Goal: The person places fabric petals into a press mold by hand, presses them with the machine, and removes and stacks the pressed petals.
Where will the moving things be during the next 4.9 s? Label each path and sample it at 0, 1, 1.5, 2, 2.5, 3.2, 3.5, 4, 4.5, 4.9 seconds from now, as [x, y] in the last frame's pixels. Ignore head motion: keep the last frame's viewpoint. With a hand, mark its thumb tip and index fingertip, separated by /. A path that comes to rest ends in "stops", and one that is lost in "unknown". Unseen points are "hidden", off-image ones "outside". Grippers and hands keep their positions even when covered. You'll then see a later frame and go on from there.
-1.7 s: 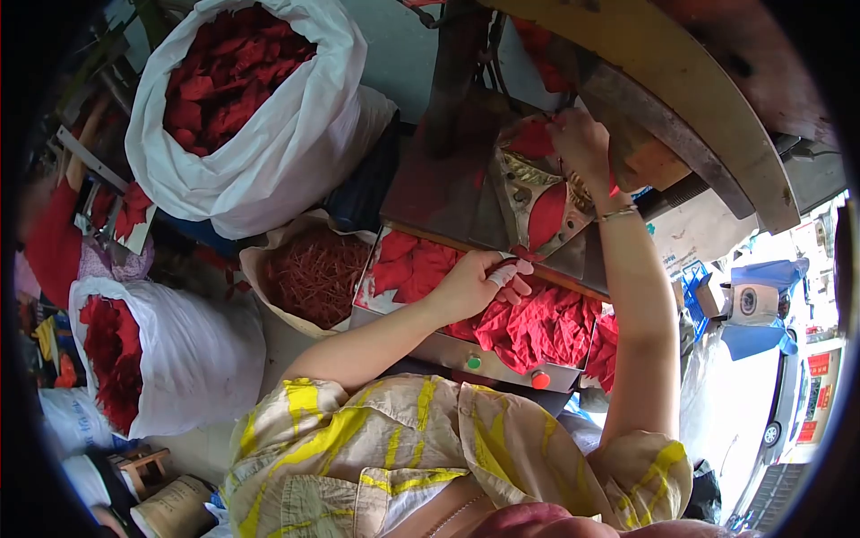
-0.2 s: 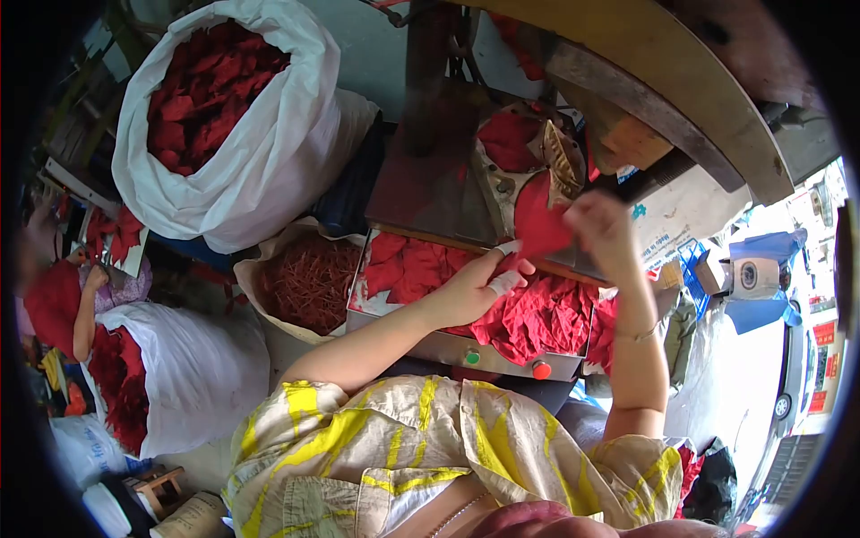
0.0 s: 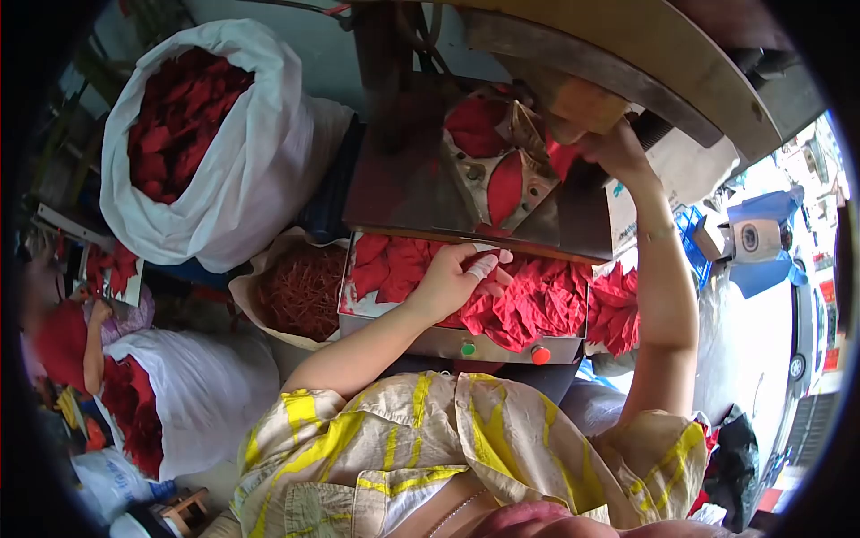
red fabric petal: [562, 157] [540, 148] [545, 147] [545, 147] hidden hidden hidden hidden hidden hidden
red fabric petal: hidden [491, 245] [550, 182] [582, 227] [580, 168] [564, 157] [564, 157] [564, 157] [564, 157] hidden
red fabric petal sprig: hidden hidden hidden hidden [564, 158] [491, 102] [504, 114] [582, 308] [542, 318] [540, 317]
left hand: [494, 263]/[508, 253] [491, 247]/[488, 242] [504, 199]/[492, 182] [491, 108]/[475, 100] [528, 160]/[535, 136] [455, 119]/[444, 112] [457, 134]/[451, 118] [412, 320]/[418, 297] stops
right hand: [571, 130]/[572, 127] [536, 122]/[537, 97] [570, 171]/[568, 171] [594, 215]/[591, 211] [551, 144]/[547, 142] [565, 92]/[556, 81] [542, 76]/[543, 59] [581, 326]/[577, 325] [552, 325]/[551, 326] [553, 323]/[551, 325]

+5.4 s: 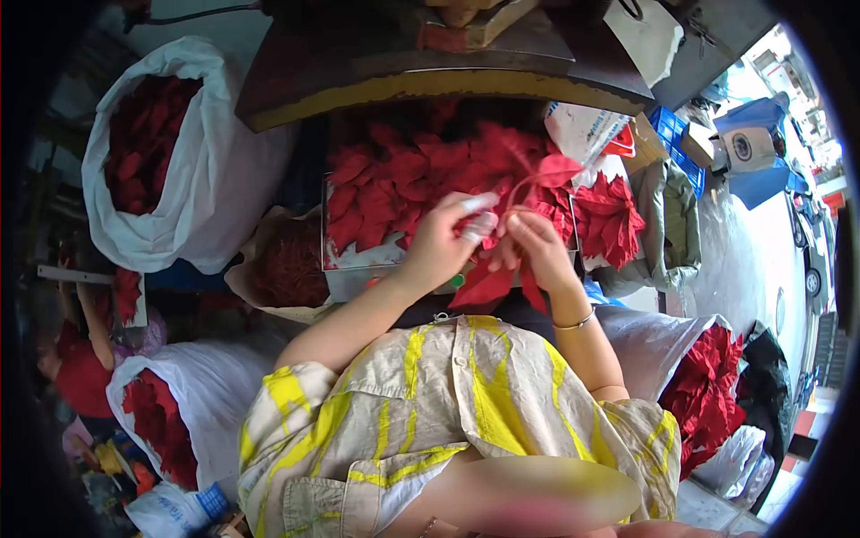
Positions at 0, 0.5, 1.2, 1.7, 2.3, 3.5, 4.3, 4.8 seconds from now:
red fabric petal sprig: [517, 208] [522, 180] [617, 205] [609, 218] stops
red fabric petal: hidden hidden hidden hidden [488, 182] [491, 177] [490, 179] [499, 49]
left hand: [487, 216]/[494, 198] [467, 230]/[475, 231] [305, 223]/[308, 213] [295, 235]/[290, 231] [488, 193]/[482, 180] [444, 206]/[440, 199] [443, 88]/[422, 67] [428, 200]/[438, 182]
right hand: [513, 214]/[501, 233] [553, 163]/[539, 158] [654, 188]/[654, 184] [549, 185]/[559, 180] [495, 182]/[507, 175] [530, 177]/[528, 167] [525, 179]/[523, 168] outside

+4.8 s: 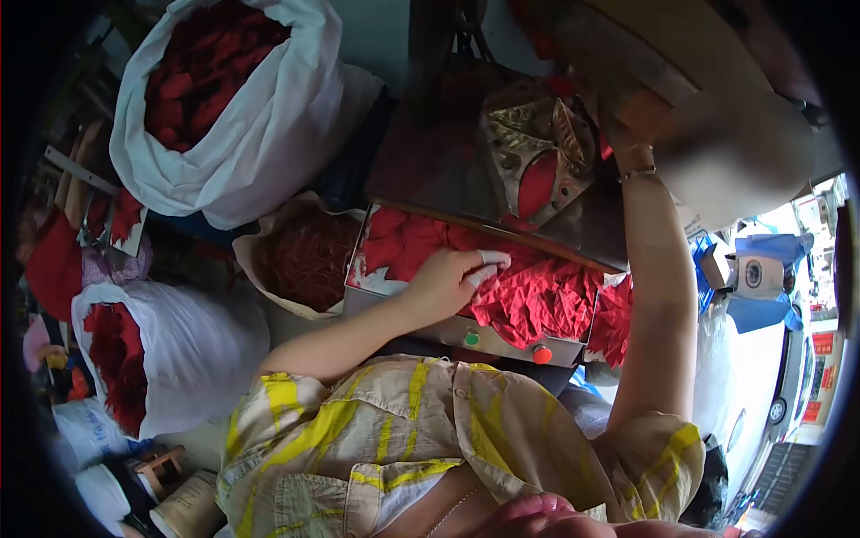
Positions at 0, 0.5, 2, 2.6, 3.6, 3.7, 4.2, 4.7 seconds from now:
red fabric petal: [603, 143] hidden [517, 111] stops
small stack of red petals: hidden hidden [377, 243] [389, 225] [476, 278] [486, 294] [469, 285] [464, 270]
left hand: [491, 271]/[505, 256] [485, 285]/[480, 275] [376, 269]/[354, 227] [386, 235]/[389, 230] [475, 279]/[475, 282] [483, 286]/[476, 289] [467, 262]/[467, 244] [480, 292]/[486, 274]
right hand: [584, 72]/[589, 66] [509, 217]/[516, 207] [400, 233]/[387, 222] [411, 257]/[401, 240] [478, 279]/[488, 282] [485, 277]/[494, 283] [493, 261]/[499, 260] [478, 283]/[488, 269]

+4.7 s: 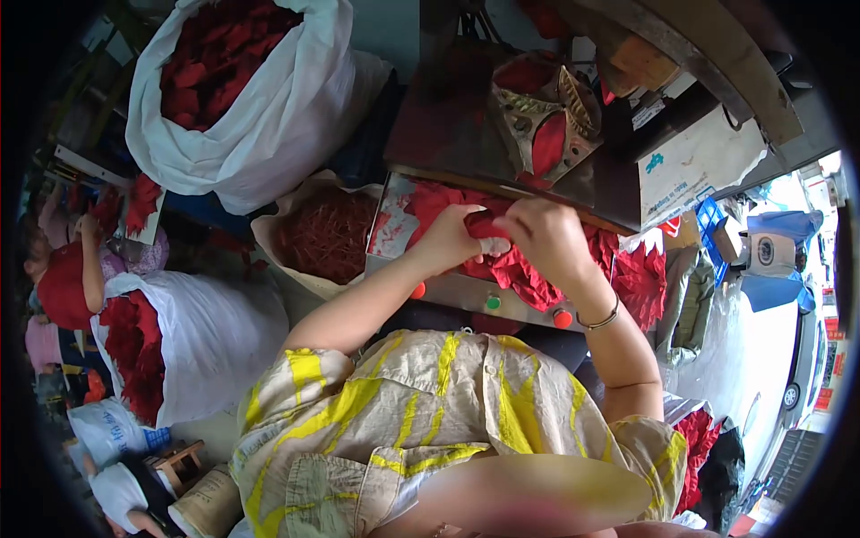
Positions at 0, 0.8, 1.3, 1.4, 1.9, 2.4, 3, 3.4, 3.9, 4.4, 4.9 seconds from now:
small stack of red petals: [484, 225] [485, 198] [528, 222] [525, 219] [525, 200] [521, 202] [567, 87] [494, 71] hidden hidden hidden
red fabric petal: hidden hidden [613, 132] [594, 108] [583, 107] [594, 108] hidden hidden hidden hidden hidden
red fabric petal: hidden hidden hidden hidden hidden [629, 152] [612, 114] [610, 113] [610, 113] [610, 113] hidden
red fabric petal sprig: hidden hidden hidden hidden hidden hidden hidden [529, 54] [637, 207] [559, 270] [572, 258]
left hand: [500, 248]/[505, 231] [505, 197]/[511, 186] [537, 227]/[548, 224] [540, 224]/[549, 224] [543, 203]/[544, 192] [539, 205]/[546, 205] [602, 97]/[596, 98] [514, 72]/[497, 61] [441, 237]/[456, 211] [452, 266]/[460, 242] [450, 270]/[454, 248]
right hand: [499, 234]/[507, 221] [537, 107]/[536, 101] [626, 116]/[623, 115] [611, 92]/[608, 81] [596, 114]/[605, 95] [627, 135]/[624, 132] [593, 120]/[587, 95] [604, 30]/[595, 20] [639, 253]/[631, 253] [565, 287]/[567, 289] [567, 285]/[574, 283]

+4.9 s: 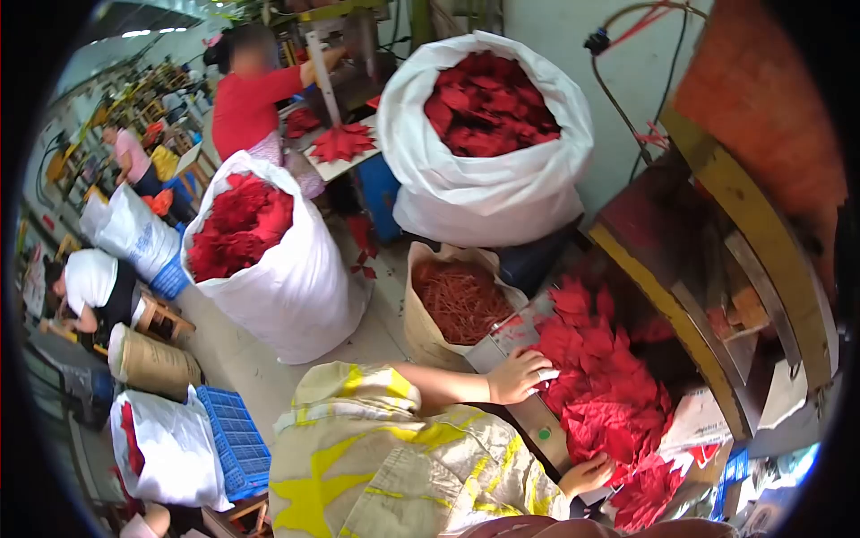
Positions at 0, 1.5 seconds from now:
red fabric petal sprig: [621, 437] [573, 475]
left hand: [539, 388]/[556, 373] [551, 362]/[548, 354]
right hand: [604, 455]/[609, 457] [571, 453]/[564, 460]

